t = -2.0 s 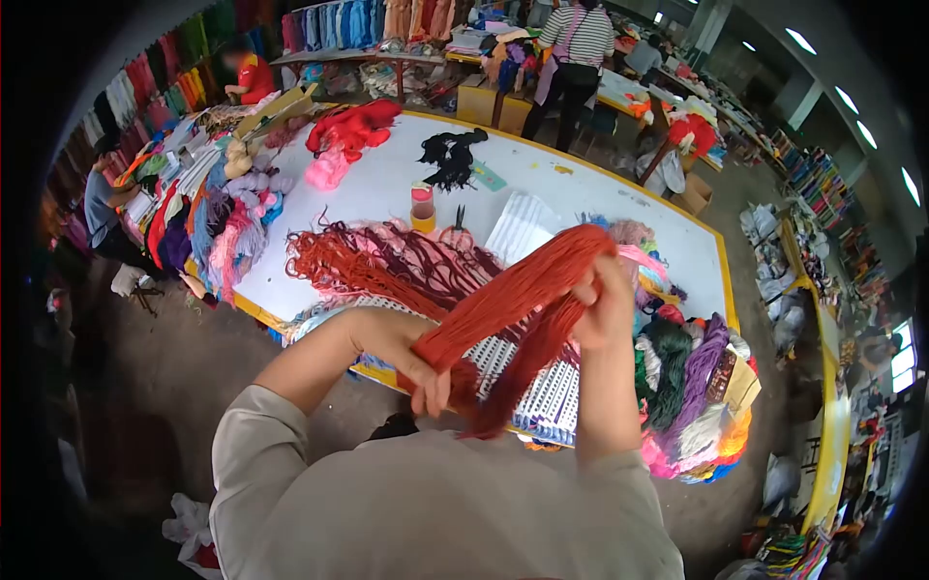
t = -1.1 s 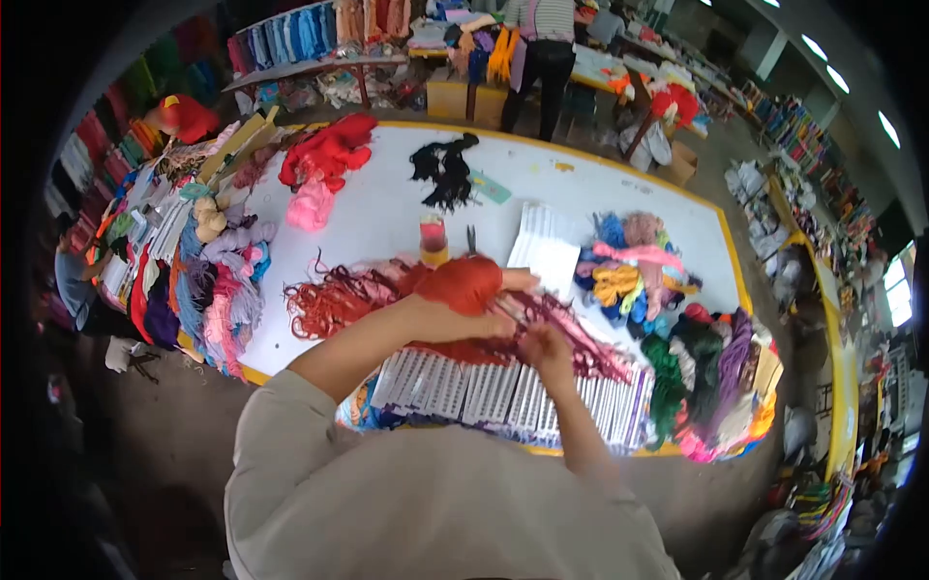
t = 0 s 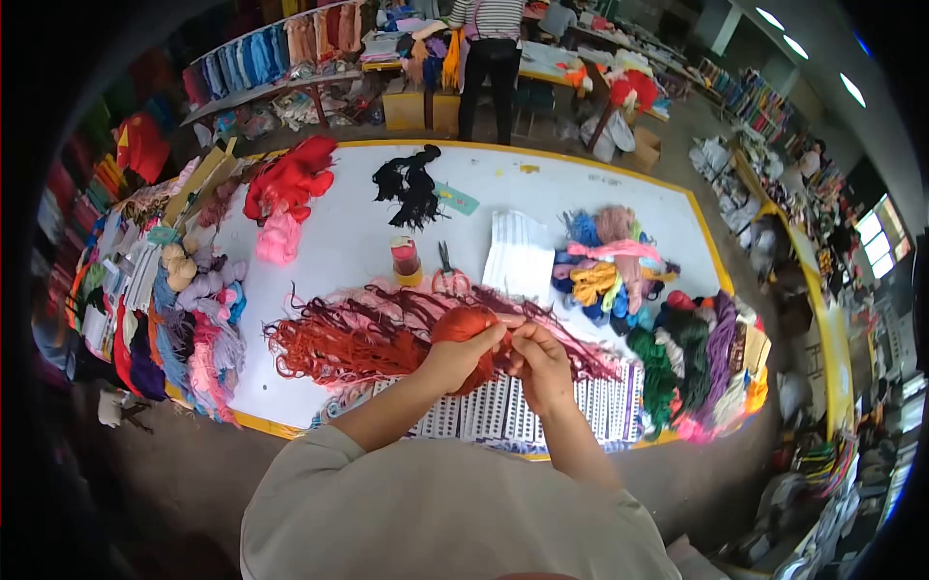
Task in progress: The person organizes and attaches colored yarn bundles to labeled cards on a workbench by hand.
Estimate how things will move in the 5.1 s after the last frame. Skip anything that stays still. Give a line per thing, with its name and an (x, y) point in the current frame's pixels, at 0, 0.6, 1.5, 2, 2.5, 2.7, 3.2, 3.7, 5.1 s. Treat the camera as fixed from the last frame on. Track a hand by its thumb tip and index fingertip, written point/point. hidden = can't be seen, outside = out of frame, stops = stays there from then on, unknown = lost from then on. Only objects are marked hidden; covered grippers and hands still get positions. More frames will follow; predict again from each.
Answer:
rust-red yarn bundle: (464, 341) (443, 325) (448, 330) (476, 332) (689, 535) outside outside outside outside
left hand: (503, 325)/(514, 321) (472, 305)/(492, 307) (478, 311)/(497, 310) (508, 320)/(522, 322) (693, 534)/(712, 505) outside/(715, 578) outside outside outside
right hand: (517, 338)/(515, 336) (512, 319)/(508, 319) (503, 329)/(501, 324) (533, 336)/(529, 331) (689, 544)/(690, 540) outside outside outside outside

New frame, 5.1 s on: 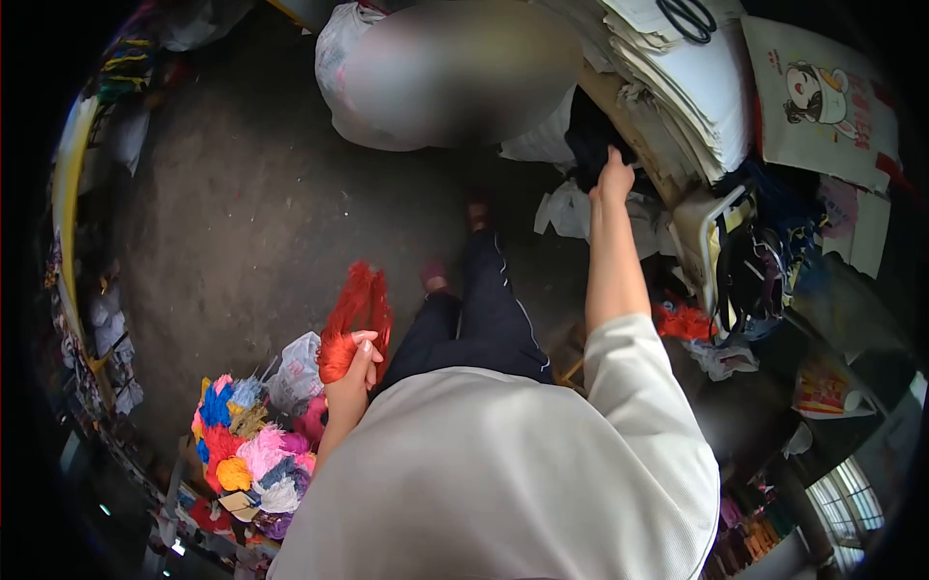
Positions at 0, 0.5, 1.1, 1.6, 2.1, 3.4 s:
rust-red yarn bundle: (353, 319) (388, 275) (276, 401) (280, 483) (298, 481) (313, 533)
black yarn bundle: (592, 145) (560, 249) (251, 92) (137, 301) (197, 277) hidden
left hand: (365, 342)/(371, 334) (390, 280)/(401, 275) (279, 413)/(283, 401) (265, 476)/(264, 471) (286, 475)/(285, 471) (309, 537)/(311, 528)
right hand: (613, 143)/(616, 144) (604, 269)/(583, 238) unknown

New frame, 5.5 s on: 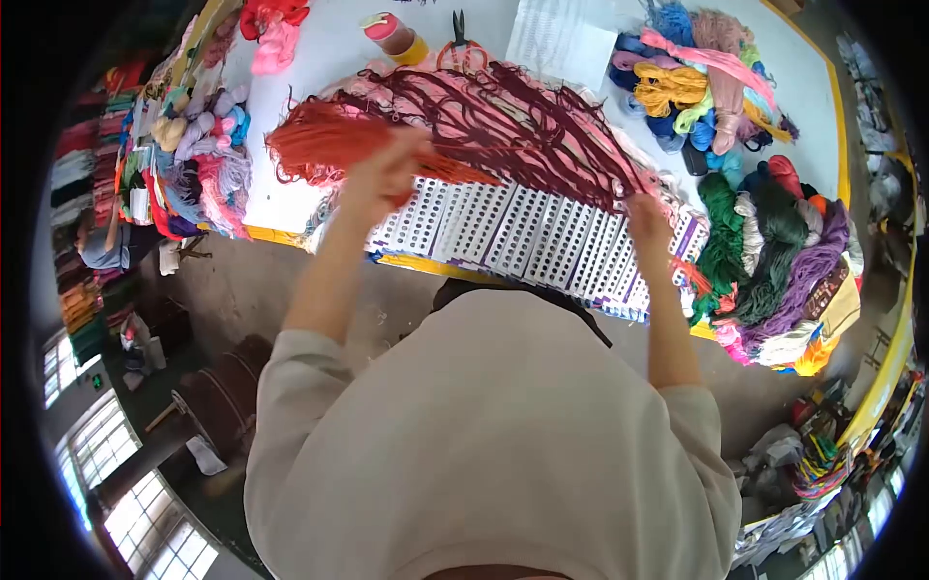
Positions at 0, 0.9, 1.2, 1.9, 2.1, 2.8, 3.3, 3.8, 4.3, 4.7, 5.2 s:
rust-red yarn bundle: (356, 149) (432, 145) (443, 152) (368, 137) (347, 137) (330, 191) (329, 196) (332, 203) (339, 194) (341, 189) (351, 156)
left hand: (399, 145)/(415, 143) (504, 175)/(506, 174) (520, 181)/(528, 182) (326, 104)/(343, 109) (369, 111)/(403, 117) (361, 187)/(385, 185) (364, 198)/(386, 195) (366, 199)/(390, 189) (379, 187)/(403, 181) (380, 182)/(402, 176) (299, 115)/(291, 122)
right hand: (637, 214)/(639, 204) (532, 190)/(538, 190) (529, 190)/(535, 190) (520, 205)/(531, 192) (496, 183)/(508, 171) (406, 211)/(399, 199) (416, 213)/(406, 203) (395, 214)/(394, 202) (402, 197)/(400, 184) (410, 193)/(404, 188) (724, 256)/(710, 260)

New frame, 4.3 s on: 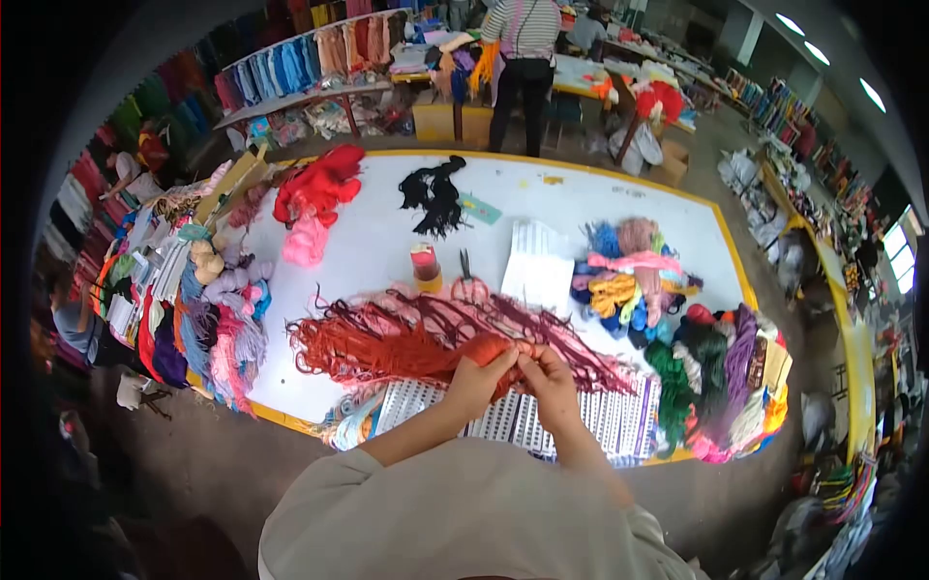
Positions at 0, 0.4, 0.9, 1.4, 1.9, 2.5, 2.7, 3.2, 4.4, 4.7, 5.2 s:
rust-red yarn bundle: (476, 355) (474, 354) (428, 349) (437, 349) (479, 363) (488, 363) (471, 358) (471, 330) (485, 365) stops
left hand: (512, 350)/(522, 348) (507, 349)/(517, 347) (391, 306)/(386, 309) (458, 343)/(467, 342) (537, 384)/(536, 391) (546, 383)/(545, 390) (502, 369)/(498, 377) (495, 317)/(509, 321) (514, 342)/(540, 346) (521, 348)/(545, 350) (521, 356)/(539, 354)
right hand: (525, 356)/(519, 351) (528, 354)/(522, 353) (677, 367)/(669, 373) (639, 391)/(637, 390) (545, 382)/(546, 383) (542, 384)/(542, 380) (538, 397)/(541, 390) (535, 359)/(535, 354) (548, 359)/(541, 359) (533, 366)/(530, 364) (537, 369)/(533, 366)

